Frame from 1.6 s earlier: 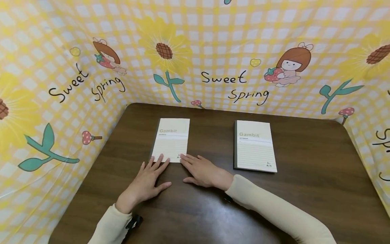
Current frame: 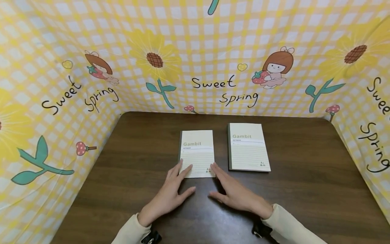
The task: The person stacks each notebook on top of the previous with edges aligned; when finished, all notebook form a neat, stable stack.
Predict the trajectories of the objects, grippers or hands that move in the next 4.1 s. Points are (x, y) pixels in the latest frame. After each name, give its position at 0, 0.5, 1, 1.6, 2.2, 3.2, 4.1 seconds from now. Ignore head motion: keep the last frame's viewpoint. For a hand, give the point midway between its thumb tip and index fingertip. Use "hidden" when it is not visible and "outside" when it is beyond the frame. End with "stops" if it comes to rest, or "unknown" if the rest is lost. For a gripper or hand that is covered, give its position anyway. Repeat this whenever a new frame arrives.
cream Gambit notebook: (197, 153) (197, 153) (197, 162) (199, 164) (218, 152) (249, 142) (248, 145)
left hand: (187, 175) (175, 164) (173, 171) (174, 174) (193, 162) (224, 152) (224, 153)
right hand: (204, 177) (206, 172) (211, 175) (211, 176) (230, 165) (259, 153) (259, 156)

